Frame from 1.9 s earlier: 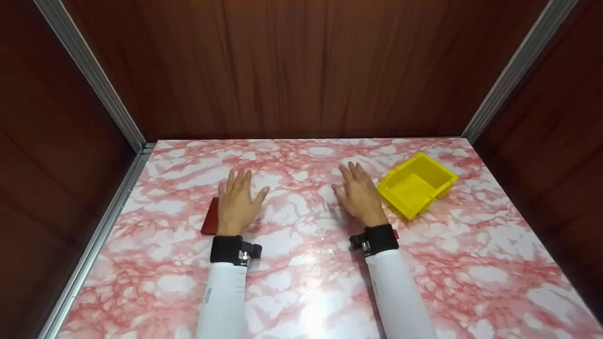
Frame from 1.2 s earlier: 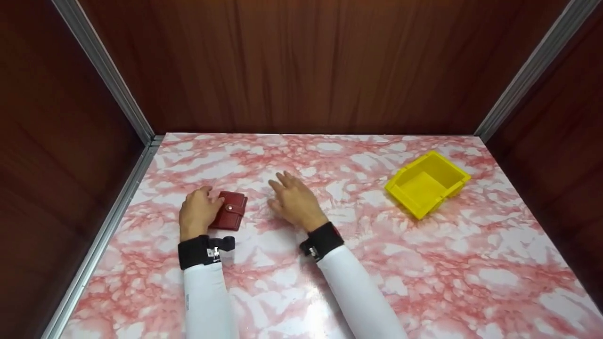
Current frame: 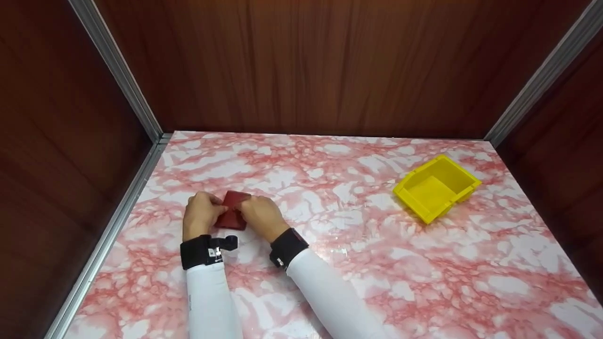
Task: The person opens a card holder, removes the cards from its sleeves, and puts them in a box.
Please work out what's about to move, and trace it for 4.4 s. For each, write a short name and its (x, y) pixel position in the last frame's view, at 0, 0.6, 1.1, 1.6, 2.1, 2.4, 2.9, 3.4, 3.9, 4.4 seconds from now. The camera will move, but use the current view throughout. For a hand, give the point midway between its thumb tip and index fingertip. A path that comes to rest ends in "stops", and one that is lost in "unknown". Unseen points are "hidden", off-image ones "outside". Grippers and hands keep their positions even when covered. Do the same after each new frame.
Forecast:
red card holder: (233, 210) (233, 210) (239, 212) (252, 213) (270, 212) (279, 213) (298, 215) (316, 218) (329, 223) (328, 223)
left hand: (229, 202) (229, 202) (235, 205) (248, 206) (265, 209) (273, 209) (290, 210) (307, 214) (318, 219) (317, 219)
right hand: (249, 209) (249, 206) (255, 207) (270, 207) (287, 206) (294, 209) (312, 211) (330, 215) (341, 219) (340, 219)

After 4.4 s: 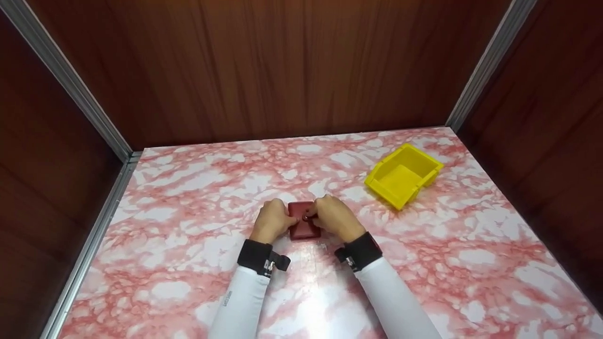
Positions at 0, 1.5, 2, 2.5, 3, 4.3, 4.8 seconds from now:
right hand: (316, 216) (313, 214) (311, 215) (310, 215) (310, 215) (317, 211) (342, 214)

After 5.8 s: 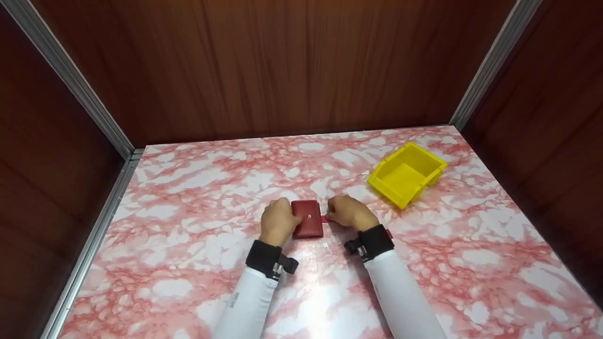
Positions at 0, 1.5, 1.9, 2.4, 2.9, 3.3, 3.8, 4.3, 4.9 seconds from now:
red card holder: (307, 219) (308, 220) (298, 220) (293, 221) stops
left hand: (301, 212) (305, 208) (279, 208) (272, 215) (271, 215) (278, 213) (281, 216) (282, 214) (290, 215)
right hand: (334, 213) (333, 213) (333, 213) (334, 213) (334, 213) (333, 213) (332, 212) (314, 215) (312, 218)

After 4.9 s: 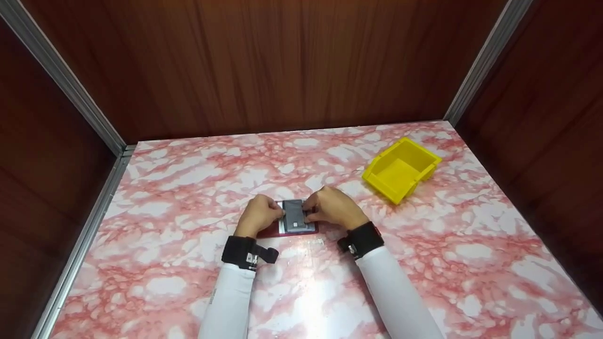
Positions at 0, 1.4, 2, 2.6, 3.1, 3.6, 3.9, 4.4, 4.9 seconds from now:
black card: (294, 214) (290, 215) (286, 216) (287, 216) (286, 216) (282, 215) stops

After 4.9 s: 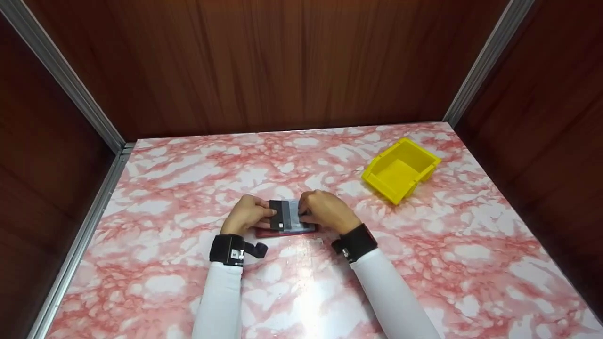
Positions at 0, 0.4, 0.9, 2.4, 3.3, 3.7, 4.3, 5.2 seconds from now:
black card: (279, 215) (275, 213) (270, 211) (298, 200) (340, 174) (395, 158) (391, 175) (385, 176)
left hand: (278, 208) (274, 208) (270, 205) (299, 194) (288, 194) (288, 199) stops
right hand: (303, 215) (303, 215) (304, 215) (312, 196) (352, 170) (407, 154) (401, 167) (397, 168)

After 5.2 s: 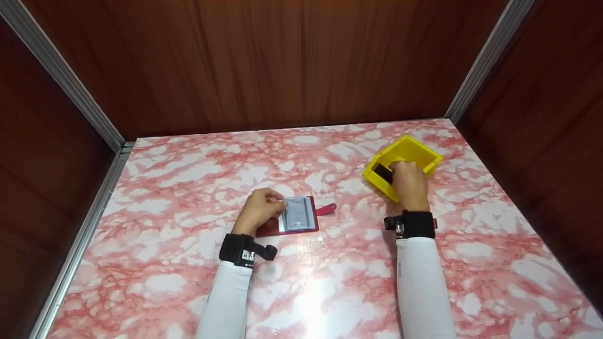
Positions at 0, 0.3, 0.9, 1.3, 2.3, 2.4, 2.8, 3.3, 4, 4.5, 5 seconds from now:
left hand: (289, 199) (289, 198) (277, 200) (278, 203) (278, 203) (278, 203) (274, 198) (264, 197) (273, 197) (286, 203) (290, 205)
right hand: (398, 166) (397, 162) (322, 195) (310, 211) (300, 213) (300, 212) (294, 208) (277, 218) (305, 204) (308, 210) (309, 211)

